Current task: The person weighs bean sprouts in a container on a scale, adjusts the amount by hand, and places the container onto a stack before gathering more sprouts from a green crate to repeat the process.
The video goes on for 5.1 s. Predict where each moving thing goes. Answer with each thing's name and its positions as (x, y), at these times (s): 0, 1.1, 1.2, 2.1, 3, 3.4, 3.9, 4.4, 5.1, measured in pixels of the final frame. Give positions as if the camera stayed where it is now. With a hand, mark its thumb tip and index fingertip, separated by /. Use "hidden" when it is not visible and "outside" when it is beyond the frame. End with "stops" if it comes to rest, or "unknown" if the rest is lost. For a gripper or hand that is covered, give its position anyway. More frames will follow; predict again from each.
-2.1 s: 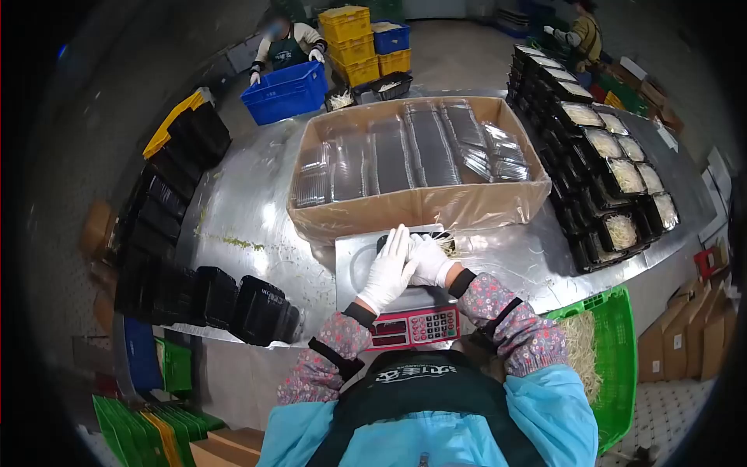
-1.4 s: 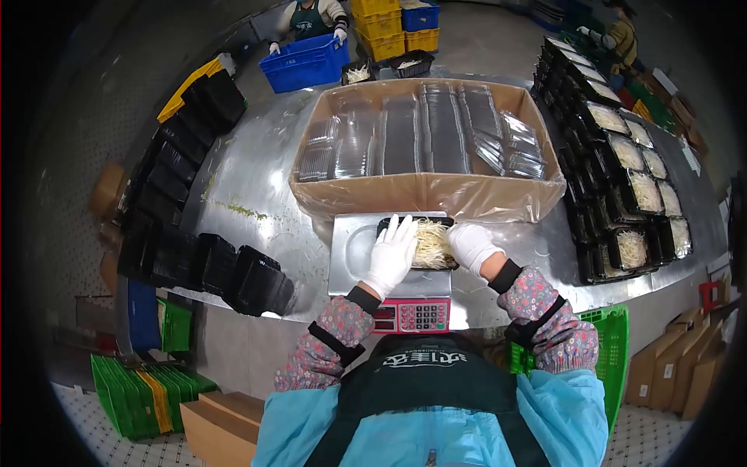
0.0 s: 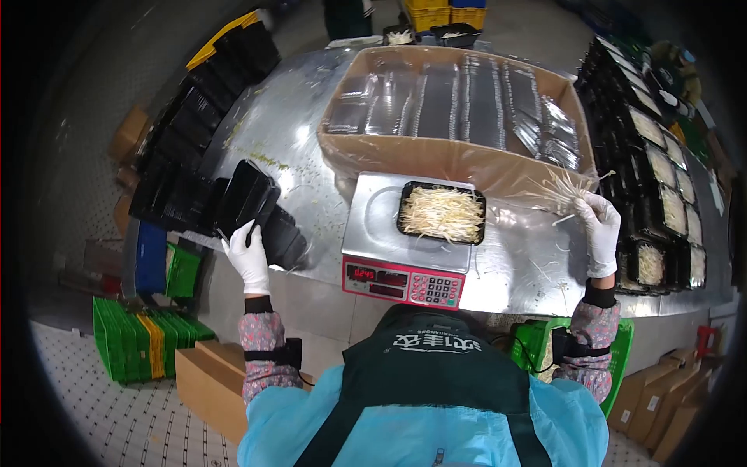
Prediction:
black plastic tray: (247, 200) (520, 259) stops
clear plastic lid: hidden hidden hidden hidden (534, 136) (546, 132) (416, 163) (394, 168) (444, 206)
small bunch of bean sprouts: (568, 190) (519, 257) stops
left hand: (256, 228)/(255, 224) (457, 239)/(454, 188) (459, 235)/(457, 192) (449, 224)/(431, 176) (456, 208)/(457, 187) (437, 189)/(440, 169) (372, 184)/(370, 166) (367, 189)/(363, 175) (408, 190)/(409, 186)
right hand: (577, 204)/(579, 197) (479, 200)/(496, 173) (440, 214)/(454, 184) (449, 190)/(452, 186) (527, 143)/(536, 143) (558, 109)/(560, 108) (488, 164)/(483, 136) (440, 213)/(450, 183) (476, 186)/(474, 188)

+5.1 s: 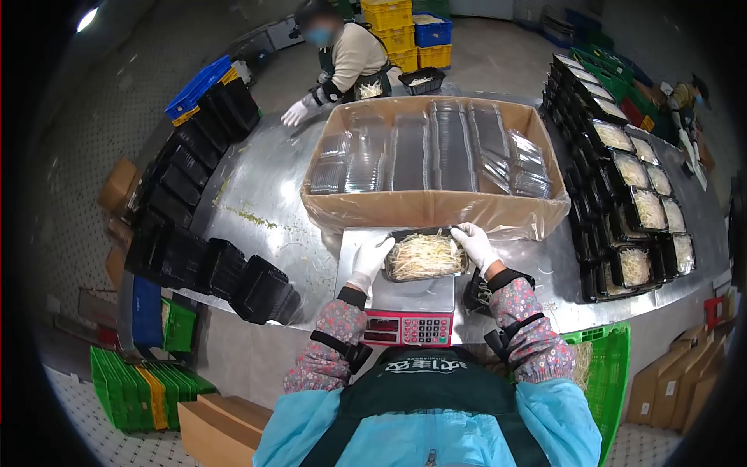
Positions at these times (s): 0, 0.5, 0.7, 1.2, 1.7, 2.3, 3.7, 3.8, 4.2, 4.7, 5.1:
black plastic tray: (425, 255) (427, 254) (439, 251) (588, 284) (643, 261) stops
black plastic tray: (493, 292) (493, 292) (493, 292) (493, 292) (506, 291) (503, 270) (514, 267) stops
clear plastic lid: (425, 252) (427, 253) (439, 250) (592, 282) (646, 259) stops
green crate of bean sprouts: (586, 379) (586, 379) (586, 379) (586, 379) (586, 379) (590, 417) (568, 407) stops
small bunch of bean sprouts: (500, 291) (500, 291) (500, 291) (500, 291) (503, 293) hidden (540, 290) stops
left hand: (389, 242)/(390, 237) (396, 275)/(395, 274) (402, 274)/(403, 266) (516, 270)/(520, 250) (493, 277)/(497, 261) (508, 299)/(518, 286) (592, 383)/(596, 376) (594, 384)/(604, 369) (576, 387)/(601, 369) (551, 379)/(572, 370) (560, 374)/(565, 376)
right hand: (452, 229)/(451, 231) (458, 267)/(466, 266) (472, 272)/(483, 273) (611, 289)/(615, 280) (656, 275)/(649, 283) outside (582, 435)/(595, 428) (586, 419)/(604, 406) (574, 398)/(592, 394) (551, 400)/(570, 393) (574, 416)/(575, 415)

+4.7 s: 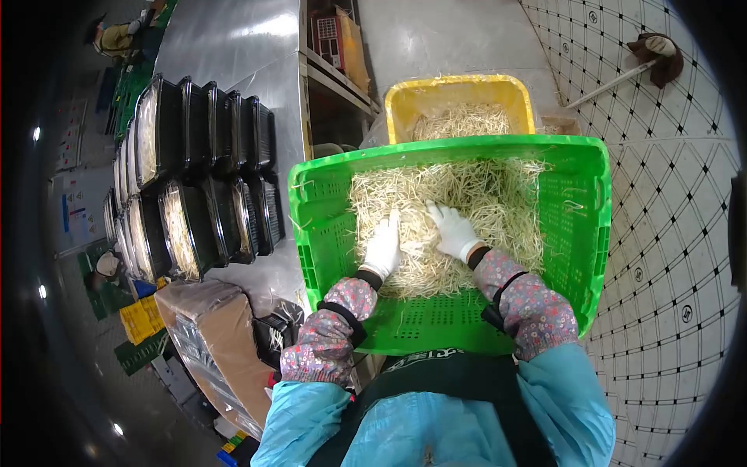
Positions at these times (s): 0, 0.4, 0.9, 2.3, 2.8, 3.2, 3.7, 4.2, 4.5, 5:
black plastic tray: (275, 337) (275, 337) (275, 337) (277, 351) (266, 419) (288, 438) (285, 434) (283, 437) stops
handful of bean sprouts: hidden hidden (420, 241) (384, 254) (261, 405) (280, 420) (285, 423) (282, 424) (283, 439) (282, 444)
left hand: (402, 251)/(393, 212) (384, 266)/(390, 252) (341, 294)/(334, 277) (267, 372)/(263, 367) (268, 430)/(251, 428) (289, 443)/(275, 447) (289, 431)/(276, 429) (289, 433)/(276, 431) (286, 452)/(278, 443) (280, 456)/(265, 458)
right hand: (437, 245)/(433, 202) (466, 214)/(470, 197) (409, 233)/(433, 187) (396, 280)/(373, 226) (270, 416)/(259, 414) (296, 431)/(286, 430) (291, 420)/(268, 415) (251, 424)/(247, 420) (272, 434)/(266, 433) (273, 430)/(255, 427)

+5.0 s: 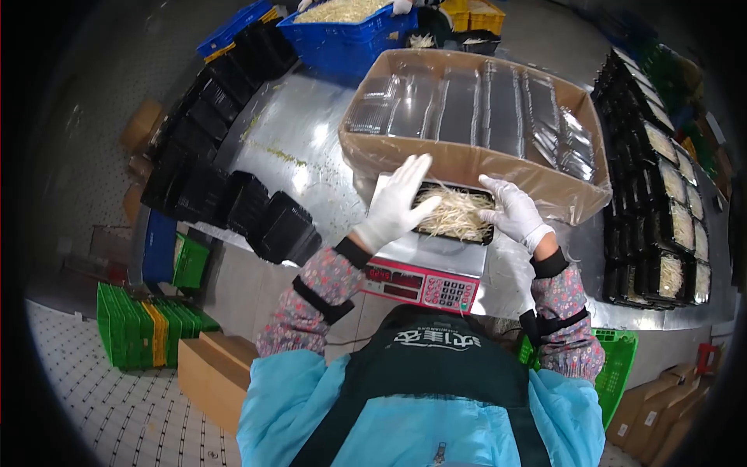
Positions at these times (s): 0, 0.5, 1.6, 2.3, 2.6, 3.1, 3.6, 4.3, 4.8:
clear plastic lid: hidden hidden hidden hidden hidden hidden (550, 140) (528, 181) (445, 212)
handful of bean sprouts: (453, 214) (464, 211) (467, 213) (451, 211) (458, 209) (469, 214) (473, 216) (451, 209) (443, 213)
left hand: (434, 200)/(424, 158) (436, 207)/(438, 187) (460, 229)/(464, 194) (415, 231)/(408, 172) (444, 230)/(454, 182) (450, 236)/(457, 198) (451, 228)/(453, 199) (384, 142)/(414, 145) (405, 211)/(406, 194)
right hand: (482, 214)/(485, 178) (424, 230)/(427, 203) (519, 204)/(520, 201) (492, 216)/(490, 198) (465, 219)/(479, 187) (497, 195)/(507, 165) (545, 154)/(546, 148) (529, 175)/(521, 157) (485, 203)/(489, 174)

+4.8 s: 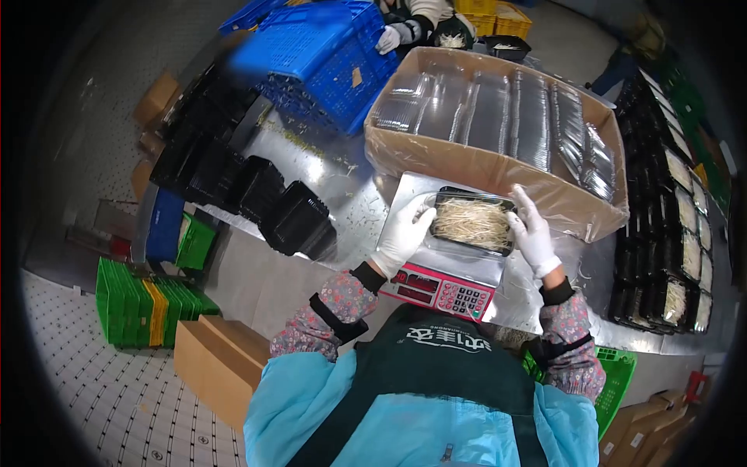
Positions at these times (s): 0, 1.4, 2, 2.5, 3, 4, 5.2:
black plastic tray: (473, 221) (547, 270) (684, 304) (692, 307) (686, 302) stops
black plastic tray: (293, 218) (293, 218) (293, 218) (293, 218) (299, 216) (571, 274) (575, 279)
clear plastic lid: (472, 219) (545, 266) (687, 303) (694, 307) (689, 301) stops
green crate of bean sprouts: (584, 379) (584, 379) (584, 379) (584, 379) (584, 379) (574, 436) (550, 419)
handful of bean sprouts: (472, 221) (549, 271) (686, 304) stops
left hand: (431, 215)/(433, 197) (510, 240)/(511, 229) (585, 253)/(589, 244) (315, 199)/(296, 185) (311, 213)/(306, 208) (562, 302)/(567, 308) (568, 397)/(574, 394)
right hand: (511, 215)/(519, 186) (575, 273)/(581, 265) (688, 317)/(685, 324) (690, 326)/(699, 328) (686, 295)/(694, 290) (528, 430)/(518, 433) (537, 429)/(534, 444)

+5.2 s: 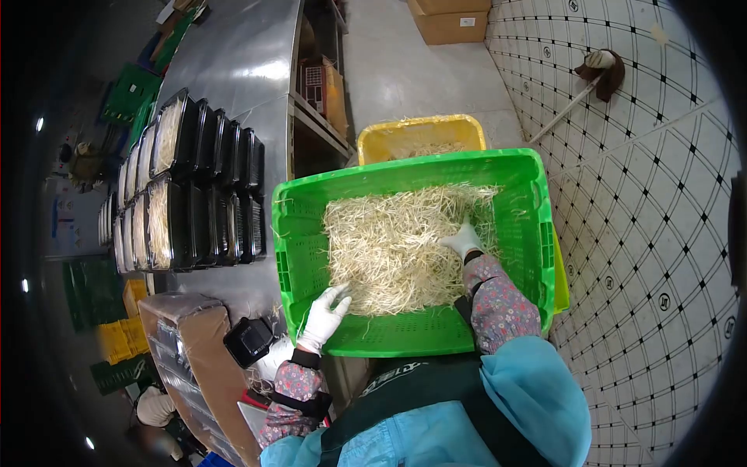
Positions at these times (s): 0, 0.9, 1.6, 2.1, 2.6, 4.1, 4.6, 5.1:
handful of bean sprouts: hidden hidden hidden hidden (378, 267) (377, 249) (379, 238) (382, 243)
left hand: (349, 301)/(347, 285) (359, 259)/(347, 252) (358, 258)/(354, 249) (350, 271)/(346, 272) (377, 297)/(362, 252) (277, 305)/(269, 290) (231, 369)/(220, 376) (243, 357)/(245, 356)
right hand: (440, 243)/(469, 215) (413, 220)/(425, 202) (402, 224)/(413, 200) (365, 234)/(368, 209) (388, 285)/(391, 241) (367, 275)/(387, 226) (383, 256)/(388, 217) (395, 270)/(390, 213)

